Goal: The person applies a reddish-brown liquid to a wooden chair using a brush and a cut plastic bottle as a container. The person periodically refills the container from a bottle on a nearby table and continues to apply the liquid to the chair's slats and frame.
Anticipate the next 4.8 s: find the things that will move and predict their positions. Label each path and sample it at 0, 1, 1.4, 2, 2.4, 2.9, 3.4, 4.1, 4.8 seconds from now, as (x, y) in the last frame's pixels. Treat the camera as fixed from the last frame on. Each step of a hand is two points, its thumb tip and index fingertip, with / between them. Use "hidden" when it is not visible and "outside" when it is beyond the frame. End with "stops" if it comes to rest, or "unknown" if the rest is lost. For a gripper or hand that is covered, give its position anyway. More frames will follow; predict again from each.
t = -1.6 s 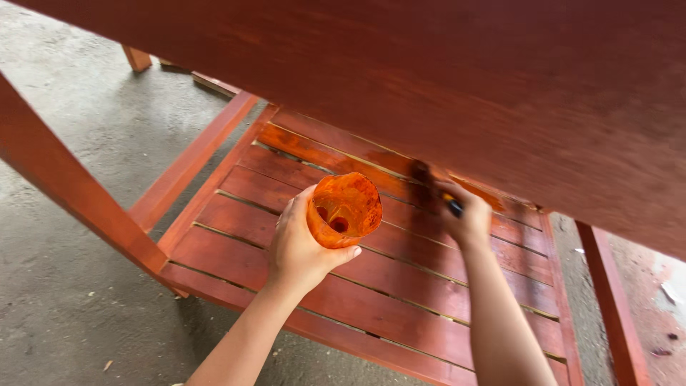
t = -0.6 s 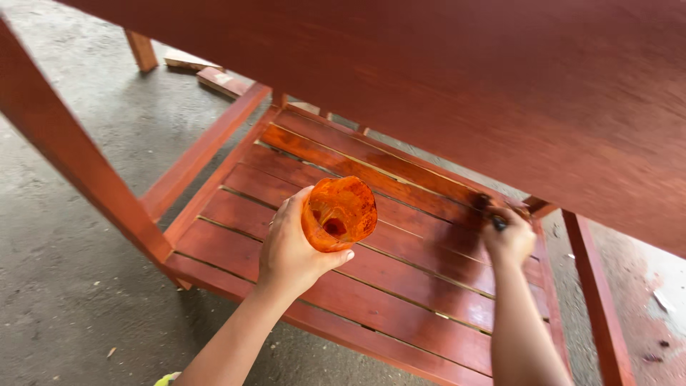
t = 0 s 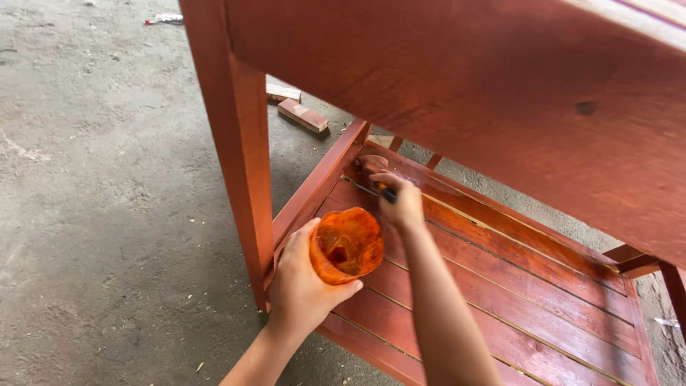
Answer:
orange-stained cut plastic bottle cup: (346, 246) (354, 232) (356, 235) (344, 241) (377, 251) (406, 275) (356, 266) (332, 271) (407, 272)
paintbrush with black and yellow handle: (378, 180) (393, 177) (490, 229) (375, 180) (506, 241) (570, 294) (375, 197) (383, 177) hidden
left hand: (358, 281)/(318, 218) (367, 265)/(323, 208) (368, 270)/(325, 212) (355, 273)/(311, 217) (389, 285)/(344, 225) (423, 309)/(372, 244) (376, 300)/(322, 241) (350, 305)/(292, 245) (421, 313)/(371, 237)
right hand: (382, 192)/(371, 176) (401, 190)/(392, 171) (486, 241)/(488, 220) (384, 197)/(370, 176) (509, 248)/(507, 231) (567, 300)/(574, 287) (383, 211)/(372, 191) (383, 180)/(377, 165) (542, 243)/(559, 224)

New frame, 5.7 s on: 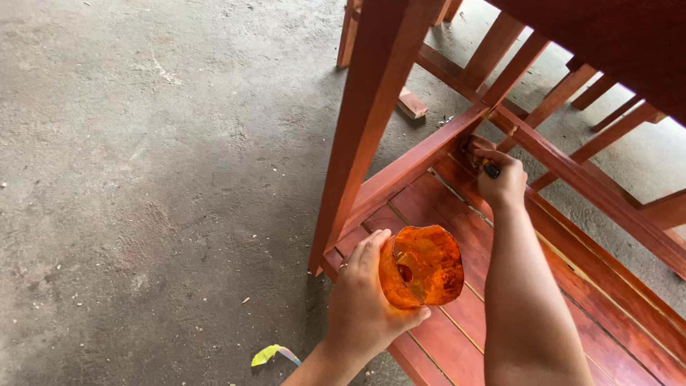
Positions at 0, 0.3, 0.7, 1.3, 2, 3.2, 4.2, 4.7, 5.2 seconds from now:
orange-stained cut plastic bottle cup: (420, 267) (446, 272) (577, 375) outside outside outside outside outside outside
paintbrush with black and yellow handle: (481, 158) (520, 198) outside outside outside outside outside outside outside
left hand: (427, 308)/(384, 229) (452, 314)/(413, 232) outside/(535, 314) outside/(560, 338) outside/(572, 360) outside/(567, 345) outside/(545, 331) outside/(570, 368) outside
right hand: (482, 168)/(478, 150) (527, 217)/(521, 195) outside outside outside outside outside outside outside

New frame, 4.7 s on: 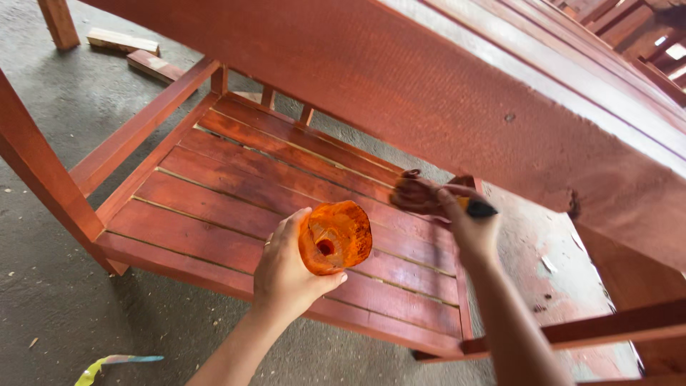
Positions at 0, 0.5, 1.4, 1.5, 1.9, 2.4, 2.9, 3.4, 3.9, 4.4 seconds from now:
orange-stained cut plastic bottle cup: (336, 237) (357, 270) (359, 279) (355, 268) (361, 270) (362, 273) (362, 272) (356, 262) (376, 269) (351, 263)
paintbrush with black and yellow handle: (439, 199) (503, 282) (416, 296) (449, 286) (504, 293) (490, 292) (489, 290) (467, 213) (485, 282) (464, 193)
left hand: (342, 273)/(307, 208) (355, 309)/(335, 233) (364, 303)/(344, 232) (357, 293)/(337, 226) (357, 297)/(334, 231) (360, 302)/(337, 234) (359, 302)/(337, 233) (357, 295)/(331, 225) (375, 302)/(351, 230) (351, 295)/(324, 227)
right hand: (443, 192)/(444, 189) (502, 289)/(503, 265) (415, 314)/(405, 286) (451, 301)/(443, 270) (493, 294)/(498, 286) (475, 300)/(482, 292) (483, 298)/(484, 292) (471, 218)/(459, 209) (499, 304)/(482, 292) (470, 206)/(463, 207)

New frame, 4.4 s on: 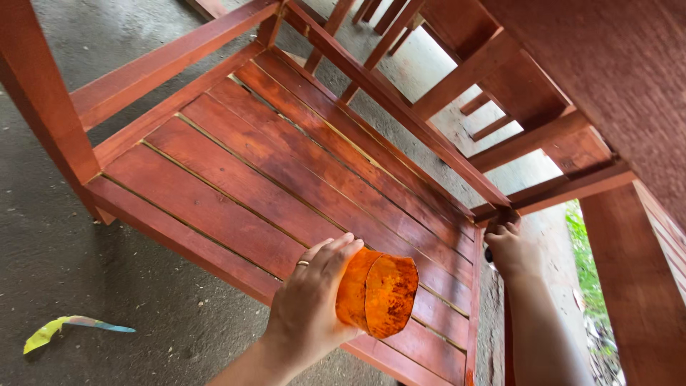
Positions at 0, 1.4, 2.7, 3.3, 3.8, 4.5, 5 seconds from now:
orange-stained cut plastic bottle cup: (377, 293) (379, 290) (411, 329) (418, 329) (414, 325) (405, 312) (396, 303)
paintbrush with black and yellow handle: (496, 231) (544, 239) (565, 375) (508, 362) (490, 334) (493, 337) (498, 319)
left hand: (367, 328)/(358, 244) (364, 324)/(359, 243) (393, 371)/(390, 272) (400, 377)/(394, 274) (395, 371)/(390, 271) (390, 358)/(382, 259) (386, 352)/(375, 253)
right hand: (498, 246)/(490, 245) (536, 237)/(541, 229) (553, 364)/(557, 370) (499, 357)/(502, 361) (489, 324)/(493, 327) (489, 325)/(492, 327) (493, 312)/(496, 316)

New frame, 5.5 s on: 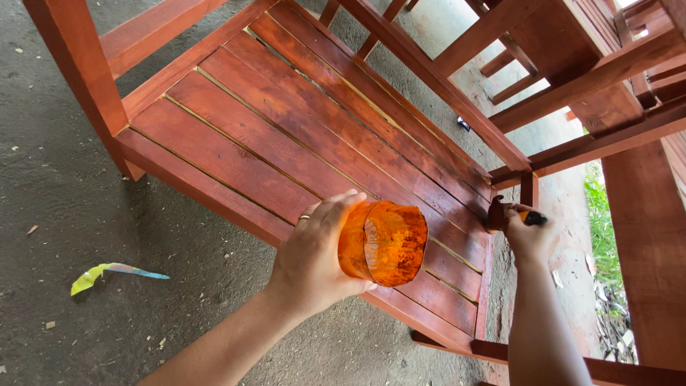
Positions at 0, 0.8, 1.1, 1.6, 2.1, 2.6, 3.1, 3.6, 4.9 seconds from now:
orange-stained cut plastic bottle cup: (383, 243) (385, 232) (347, 212) (248, 94) (214, 96) (273, 151) (271, 157) (262, 184) (311, 236)
paintbrush with black and yellow handle: (512, 217) (504, 192) (510, 201) (366, 185) (340, 214) (481, 341) (197, 286) (372, 352) (440, 382)
left hand: (375, 284)/(363, 200) (380, 270)/(360, 188) (348, 253)/(318, 171) (277, 161)/(215, 63) (236, 165)/(191, 68) (299, 218)/(269, 134) (293, 232)/(268, 146) (287, 257)/(269, 166) (322, 304)/(313, 208)
right hand: (509, 211)/(513, 213) (497, 193)/(503, 186) (502, 194)/(508, 196) (372, 169)/(371, 172) (345, 204)/(346, 208) (474, 335)/(482, 327) (207, 277)/(207, 245) (357, 354)/(367, 342) (431, 380)/(438, 371)

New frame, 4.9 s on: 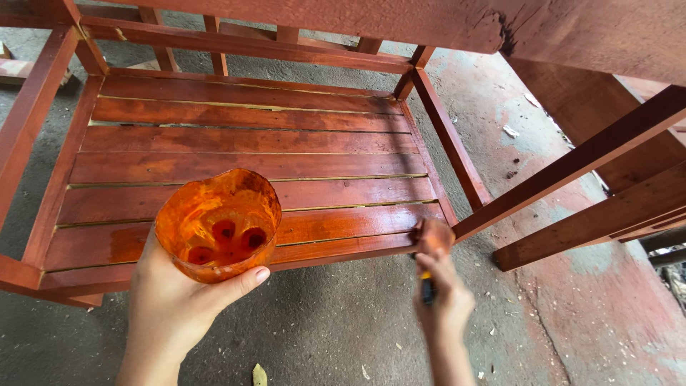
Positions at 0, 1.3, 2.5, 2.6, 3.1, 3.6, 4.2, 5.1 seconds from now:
orange-stained cut plastic bottle cup: (219, 226) (497, 258) (322, 214) (306, 219) (115, 202) outside outside outside
paintbrush with black and yellow handle: (430, 263) (667, 181) (474, 261) (431, 262) (204, 300) (134, 286) (163, 266) (79, 235)
left hand: (264, 268)/(208, 205) (485, 316)/(449, 200) (341, 263)/(295, 185) (331, 267)/(282, 192) (173, 246)/(84, 187) (19, 361)/outside (2, 372)/outside (13, 361)/outside
right hand: (424, 267)/(423, 256) (666, 222)/(630, 199) (463, 268)/(460, 254) (433, 275)/(427, 260) (202, 328)/(182, 305) (165, 318)/(127, 306) (187, 284)/(152, 277) (117, 255)/(82, 259)

